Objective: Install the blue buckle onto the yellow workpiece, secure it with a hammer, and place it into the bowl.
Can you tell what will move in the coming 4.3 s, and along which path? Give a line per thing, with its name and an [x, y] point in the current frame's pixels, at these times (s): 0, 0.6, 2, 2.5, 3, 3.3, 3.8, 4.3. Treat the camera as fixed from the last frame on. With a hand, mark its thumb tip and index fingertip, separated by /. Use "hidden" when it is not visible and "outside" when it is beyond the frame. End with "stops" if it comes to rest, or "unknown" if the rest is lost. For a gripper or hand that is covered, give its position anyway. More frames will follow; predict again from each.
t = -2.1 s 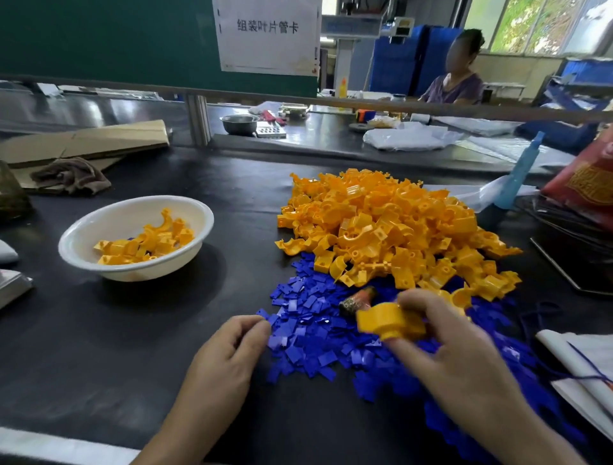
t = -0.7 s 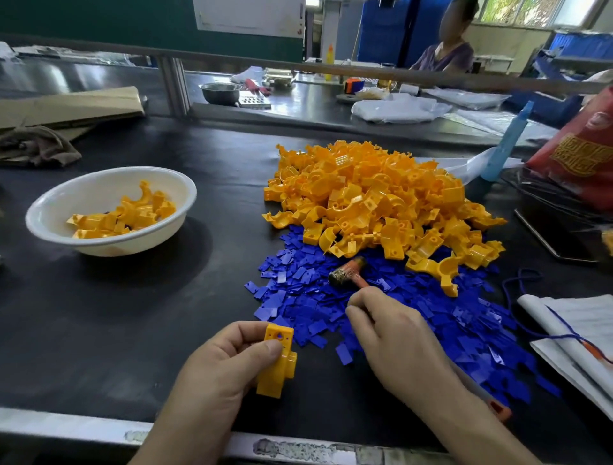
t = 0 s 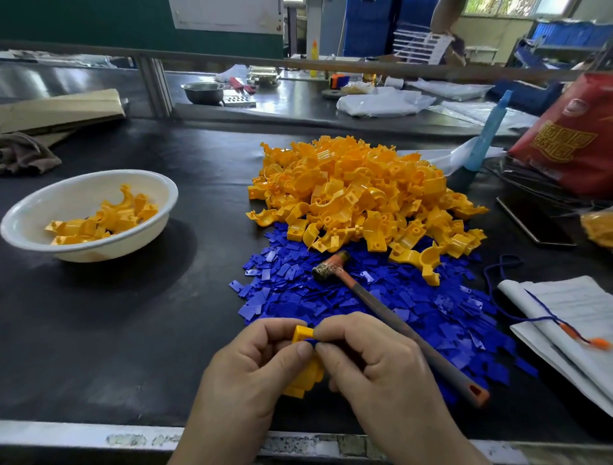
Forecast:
small hammer with orange and gray handle: [395, 321] [395, 321] [395, 321] [385, 303] [292, 328] [277, 351] [271, 329] [340, 316]
yellow plastic clamp: [303, 364] [308, 385] [237, 359] [212, 343] [219, 330] stops
blue plastic buckle: [311, 341] [312, 347] [249, 338] [229, 330] [231, 319] stops
left hand: [325, 354]/[312, 325] [311, 360]/[319, 344] [243, 330]/[251, 325] [229, 359]/[206, 325] [229, 347]/[211, 326] [230, 339]/[214, 317] [228, 338]/[212, 318] [227, 340]/[211, 324]
right hand: [315, 344]/[307, 332] [314, 359]/[307, 340] [350, 332]/[353, 288] [388, 311]/[387, 309] [313, 336]/[299, 304] [287, 364]/[272, 311] [295, 353]/[274, 301] [348, 355]/[328, 310]

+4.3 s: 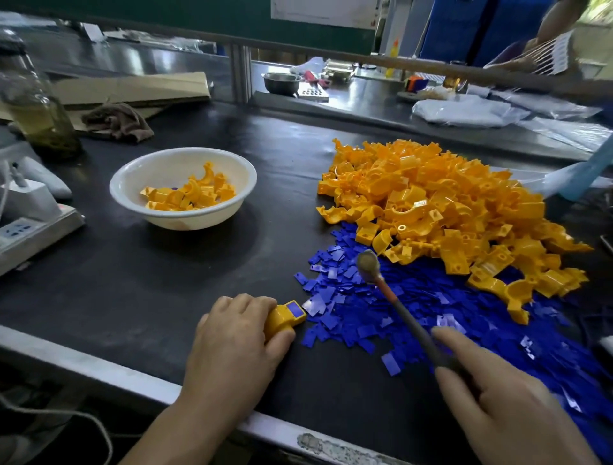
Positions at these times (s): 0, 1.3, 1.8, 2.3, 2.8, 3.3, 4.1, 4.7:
small hammer with orange and gray handle: [421, 336] [435, 330] stops
yellow plastic clamp: [518, 300] [496, 298] [404, 348] [376, 330] [372, 334] [418, 377] [416, 381] [417, 389]
left hand: [292, 332]/[277, 311] [321, 316]/[321, 300] [407, 352]/[403, 336] [389, 368]/[378, 346] [384, 374]/[372, 350] [434, 435]/[418, 403] [444, 440]/[421, 403] [434, 447]/[418, 414]
right hand: [424, 379]/[410, 327] [500, 302]/[498, 279] [424, 349]/[403, 320] [419, 366]/[406, 330] [427, 377]/[414, 332] [434, 341]/[430, 294] [429, 351]/[419, 345] [434, 364]/[420, 353]

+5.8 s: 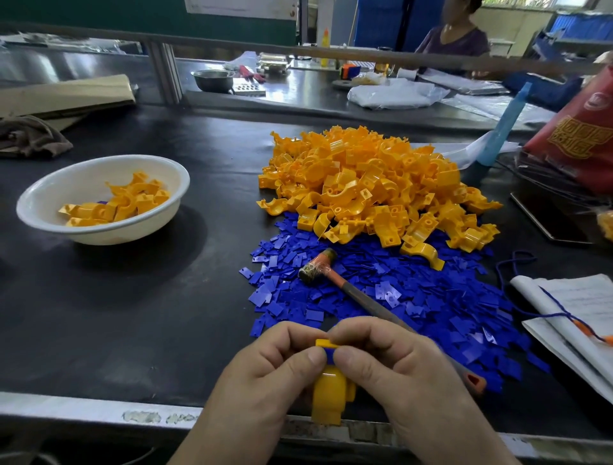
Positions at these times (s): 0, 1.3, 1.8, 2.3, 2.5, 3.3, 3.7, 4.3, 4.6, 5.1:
small hammer with orange and gray handle: [385, 314] [377, 284] [283, 339] [285, 328] [269, 339] [389, 307] [405, 319] stops
yellow plastic clamp: [330, 383] [214, 327] [220, 320] [219, 321] [219, 322] [122, 193] stops
blue plastic buckle: [329, 356] [227, 317] [234, 312] [235, 311] [237, 315] [159, 236] [119, 196] stops
yellow plastic clamp: [422, 252] [422, 252] [422, 252] [422, 252] [422, 252] [422, 252] [422, 252] [420, 248] [420, 249] [259, 314]
left hand: [326, 361]/[333, 343] [226, 339]/[211, 308] [237, 326]/[222, 301] [236, 324]/[220, 299] [236, 324]/[222, 299] [67, 149]/[127, 175] [271, 284]/[241, 250] [304, 314]/[280, 263] [287, 293]/[273, 260] [263, 318]/[256, 297]
right hand: [338, 360]/[322, 336] [387, 311]/[369, 299] [301, 364]/[293, 308] [304, 351]/[296, 296] [283, 362]/[269, 300] [395, 349]/[394, 302] [413, 269]/[421, 236] [421, 253]/[421, 233] [407, 258]/[414, 233] [291, 346]/[300, 305]

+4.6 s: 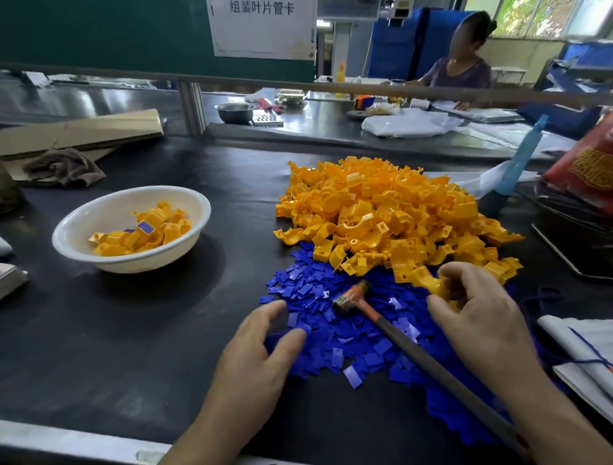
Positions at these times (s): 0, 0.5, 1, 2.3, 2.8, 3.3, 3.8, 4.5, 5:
yellow plastic clamp: [441, 288] [277, 352] [242, 367] [292, 399] [318, 402] [327, 414] [326, 412] [324, 418] [321, 425]
blue plastic buckle: hidden hidden hidden hidden [336, 380] [333, 380] [330, 381] [333, 389] [324, 388]
left hand: [306, 330]/[291, 295] [281, 356]/[274, 334] [267, 380]/[249, 344] [290, 384]/[296, 355] [337, 391]/[320, 353] [330, 396]/[335, 365] [331, 400]/[333, 361] [325, 395]/[330, 365] [319, 396]/[326, 373]
right hand: [427, 296]/[434, 270] [310, 390]/[319, 345] [322, 337]/[331, 329] [355, 363]/[354, 349] [339, 389]/[339, 366] [340, 381]/[324, 370] [340, 402]/[325, 387] [335, 392]/[330, 376] [328, 384]/[325, 373]

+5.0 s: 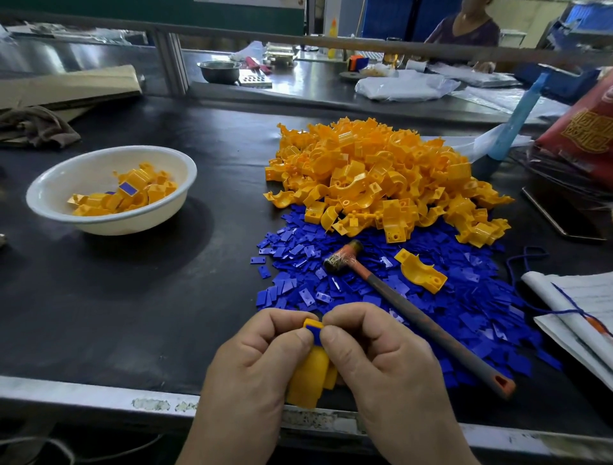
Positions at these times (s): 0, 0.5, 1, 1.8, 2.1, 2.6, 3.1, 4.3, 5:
small hammer with orange and gray handle: [414, 314] [412, 313] [405, 290] [286, 325] [273, 310] [360, 304] [429, 294] [444, 293] [444, 293]
yellow plastic clamp: [311, 366] [219, 327] [221, 323] [232, 312] [231, 312] [223, 304] hidden [133, 188] [133, 188]
blue plastic buckle: [314, 335] [228, 314] [240, 315] [245, 303] [245, 302] [236, 292] hidden [132, 200] [132, 200]
left hand: [309, 342]/[316, 322] [220, 307]/[232, 301] [230, 337]/[213, 306] [239, 325]/[218, 311] [239, 325]/[218, 311] [231, 308]/[215, 305] [122, 152]/[153, 183] [303, 241]/[276, 223] [302, 246]/[285, 232]
right hand: [318, 329]/[315, 320] [399, 323]/[406, 290] [408, 309]/[400, 299] [311, 365]/[280, 334] [317, 366]/[299, 295] [371, 340]/[358, 296] [437, 328]/[431, 287] [382, 331]/[380, 307] [339, 217]/[335, 214]

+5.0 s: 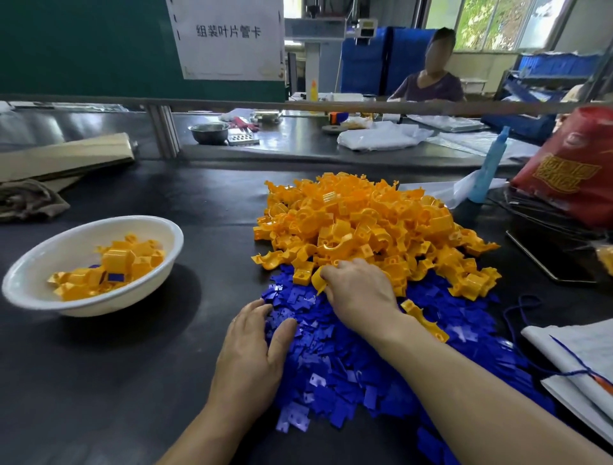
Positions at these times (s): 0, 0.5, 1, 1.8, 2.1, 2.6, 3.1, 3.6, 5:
small hammer with orange and gray handle: [443, 366] [443, 366] [443, 366] [443, 366] [443, 366] [443, 366] [443, 366] [443, 366] [296, 428]
yellow plastic clamp: hidden [355, 296] [314, 378] [275, 432] [279, 431] [309, 456] outside outside [219, 390]
blue plastic buckle: hidden hidden hidden hidden hidden [322, 428] [318, 432] [313, 441] [230, 377]
left hand: [290, 321]/[273, 300] [244, 306]/[244, 298] [299, 403]/[317, 383] [284, 415]/[279, 395] [282, 418]/[283, 397] [315, 445]/[314, 402] [311, 445]/[320, 419] [312, 451]/[319, 435] [228, 407]/[210, 378]
right hand: [328, 280]/[324, 276] [379, 303]/[373, 290] [335, 392]/[329, 399] [344, 373]/[352, 375] [354, 372]/[355, 378] [325, 429]/[313, 416] [317, 438]/[314, 409] [315, 434]/[303, 422] [305, 436]/[298, 385]

